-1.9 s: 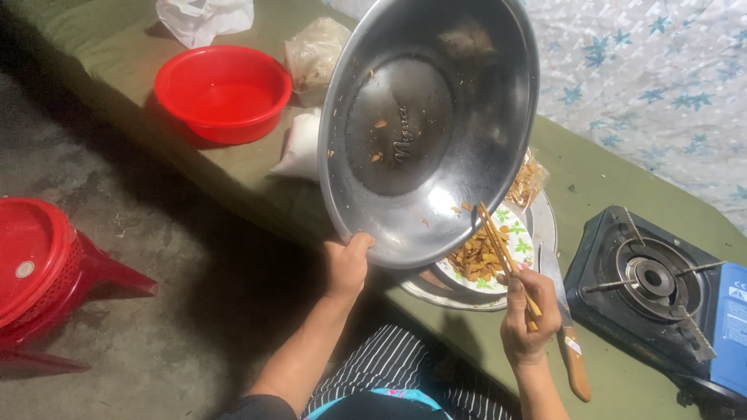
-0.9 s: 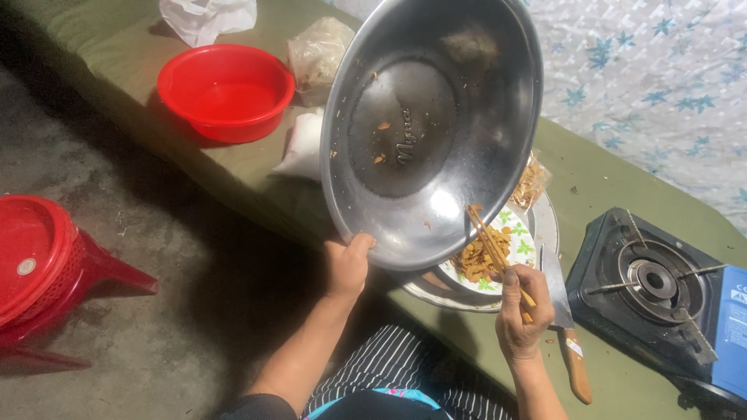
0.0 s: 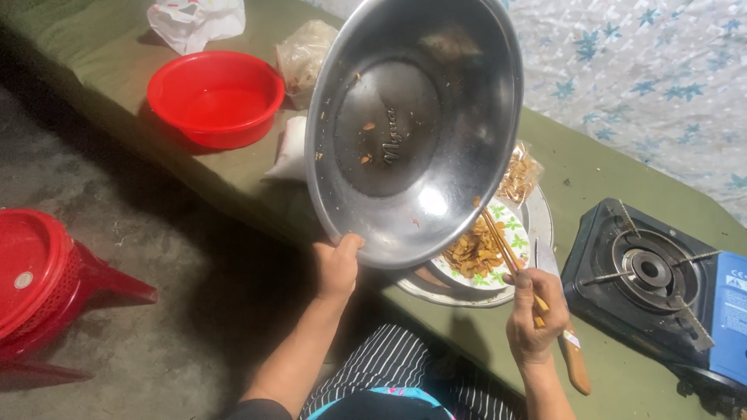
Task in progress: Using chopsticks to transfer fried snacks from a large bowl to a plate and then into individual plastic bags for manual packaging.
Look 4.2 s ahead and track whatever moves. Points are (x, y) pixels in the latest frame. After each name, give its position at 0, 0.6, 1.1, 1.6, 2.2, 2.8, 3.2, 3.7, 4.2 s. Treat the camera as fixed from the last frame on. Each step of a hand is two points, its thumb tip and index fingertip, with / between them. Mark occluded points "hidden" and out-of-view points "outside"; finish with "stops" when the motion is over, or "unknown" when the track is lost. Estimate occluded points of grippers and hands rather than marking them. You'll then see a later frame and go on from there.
large metal bowl: (413, 125) (400, 126) (430, 129) (624, 180) (672, 243) (674, 243) (670, 255) stops
pair of wooden chopsticks: (515, 268) (535, 270) (622, 373) (585, 396) (571, 402) (569, 399) (578, 398) (567, 329) (540, 285)
pile of fried snacks: (473, 250) (473, 250) (473, 250) (473, 250) (473, 250) (473, 250) (473, 250) (473, 250) (465, 236)
left hand: (359, 241)/(354, 249) (355, 233)/(343, 230) (379, 200)/(378, 199) (563, 213)/(561, 200) (610, 255)/(589, 245) (610, 254)/(587, 247) (605, 300)/(575, 262) (448, 286)/(444, 254) (447, 290)/(442, 253)
right hand: (524, 277)/(520, 276) (554, 287)/(545, 280) (698, 411)/(657, 398) outside/(639, 419) outside/(625, 412) outside/(624, 413) outside/(630, 415) (638, 358)/(607, 348) (583, 288)/(561, 287)

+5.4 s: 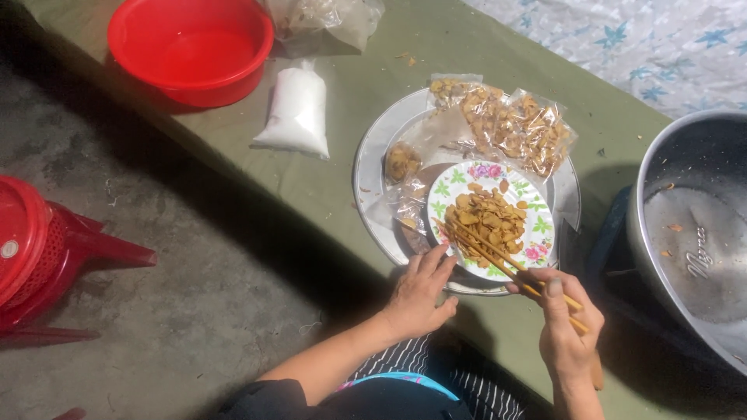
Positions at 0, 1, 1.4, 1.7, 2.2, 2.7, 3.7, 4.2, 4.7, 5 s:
pair of wooden chopsticks: (516, 272) (564, 261) (552, 286) (547, 320) (555, 279) (579, 267) (588, 304) (575, 275) (539, 288) (559, 290)
right hand: (553, 284)/(535, 277) (590, 268)/(576, 263) (587, 302)/(567, 292) (577, 344)/(559, 328) (586, 294)/(571, 290) (606, 278)/(594, 273) (648, 320)/(628, 320) (632, 287)/(605, 286) (583, 300)/(562, 296) (610, 304)/(591, 301)

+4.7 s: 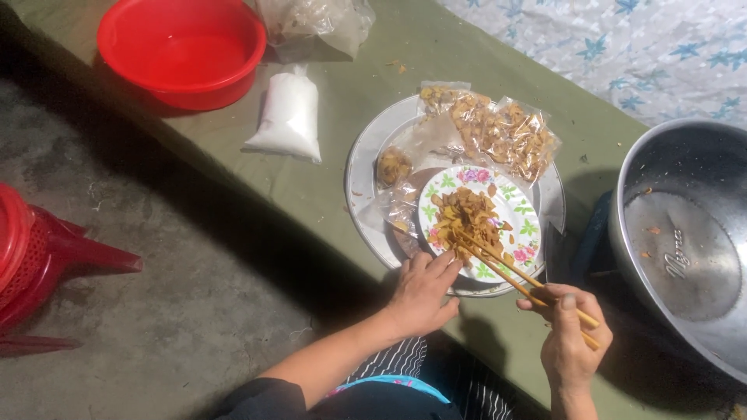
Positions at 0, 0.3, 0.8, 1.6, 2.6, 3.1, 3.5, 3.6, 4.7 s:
pair of wooden chopsticks: (528, 286) (546, 287) (526, 293) (521, 303) hidden hidden hidden (513, 307) (526, 287)
clear plastic bag of fried snacks: (515, 136) (515, 136) (515, 136) (515, 136) (516, 138) (534, 118) (549, 87) (511, 101) (400, 199)
pile of fried snacks: (467, 223) (470, 223) (473, 225) (488, 217) (488, 217) (488, 217) (488, 217) (488, 217) (482, 221)
left hand: (458, 299)/(461, 262) (447, 294)/(449, 261) (443, 293)/(447, 260) (504, 155)/(520, 139) (507, 108)/(509, 101) (546, 88)/(544, 87) (565, 48)/(559, 38) (531, 64)/(526, 52) (411, 227)/(405, 210)
right hand: (569, 297)/(549, 293) (594, 300)/(576, 298) (563, 308)/(548, 303) (574, 339)/(552, 325) unknown

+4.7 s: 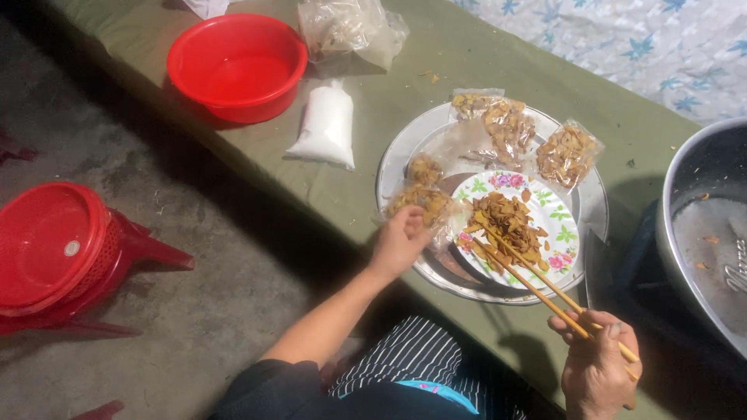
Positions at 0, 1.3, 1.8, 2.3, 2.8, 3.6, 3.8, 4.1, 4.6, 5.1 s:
pair of wooden chopsticks: (553, 301) (559, 309) (562, 306) (565, 311) (589, 303) (557, 268) (562, 269) (573, 277) (604, 279) (605, 263)
left hand: (433, 235)/(427, 218) (473, 260)/(473, 254) (467, 253)/(468, 261) (464, 243)/(457, 256) (463, 252)/(474, 255) (466, 243)/(474, 237) (459, 238)/(470, 243) (456, 233)/(488, 239) (464, 231)/(492, 227) (467, 234)/(483, 220)
right hand: (614, 326)/(592, 320) (633, 336)/(597, 331) (633, 336)/(598, 332) (612, 325)/(588, 326) (637, 328)/(618, 322) (600, 284)/(587, 284) (608, 281)/(588, 282) (621, 283)/(596, 285) (660, 280)/(629, 284) (650, 251)/(627, 262)

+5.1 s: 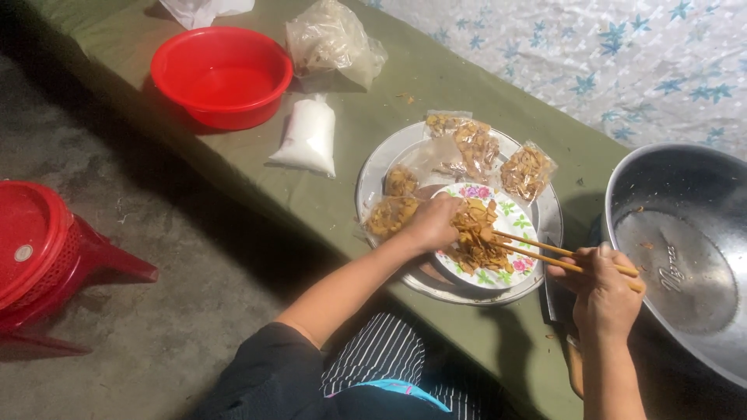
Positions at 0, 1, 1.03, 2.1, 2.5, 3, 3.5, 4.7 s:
pair of wooden chopsticks: (566, 258) (514, 221) (514, 222) (490, 228) (511, 236) (492, 227) (517, 244) (519, 252)
clear plastic bag of fried snacks: (393, 217) (397, 217) (397, 217) (403, 222) (403, 222) (401, 223) (402, 222) (424, 226)
left hand: (447, 235)/(461, 223) (457, 238)/(471, 209) (456, 236)/(471, 207) (471, 247)/(488, 209) (472, 247)/(489, 209) (474, 250)/(489, 209) (455, 251)/(478, 211) (417, 222)/(430, 207)
right hand: (602, 246)/(584, 257) (536, 204)/(526, 215) (531, 206)/(521, 216) (530, 225)/(520, 230) (545, 217)/(536, 227) (538, 216)/(525, 225) (561, 234)/(549, 243) (566, 242)/(550, 251)

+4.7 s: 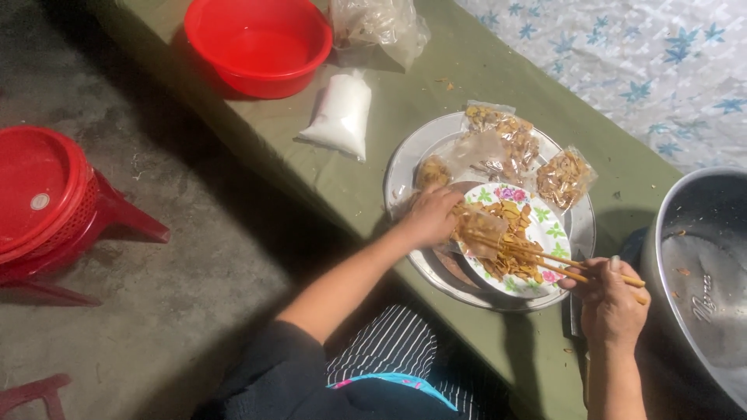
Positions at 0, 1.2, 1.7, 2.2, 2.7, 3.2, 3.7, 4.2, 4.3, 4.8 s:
clear plastic bag of fried snacks: (458, 223) (444, 225) (443, 222) stops
left hand: (451, 218)/(467, 205) (482, 215)/(478, 212) (480, 205)/(479, 200) (482, 203)/(479, 197) (480, 204)/(479, 199) (483, 214)/(481, 217) (483, 208)/(482, 210) (486, 205)/(484, 210) (485, 205)/(484, 210) (473, 203)/(472, 209)
right hand: (613, 260)/(592, 267) (614, 269)/(590, 276) (606, 274)/(586, 277) (607, 276)/(588, 280) (614, 277)/(593, 281) (609, 268)/(586, 275) (612, 262)/(592, 267) (608, 269)/(590, 273) stops

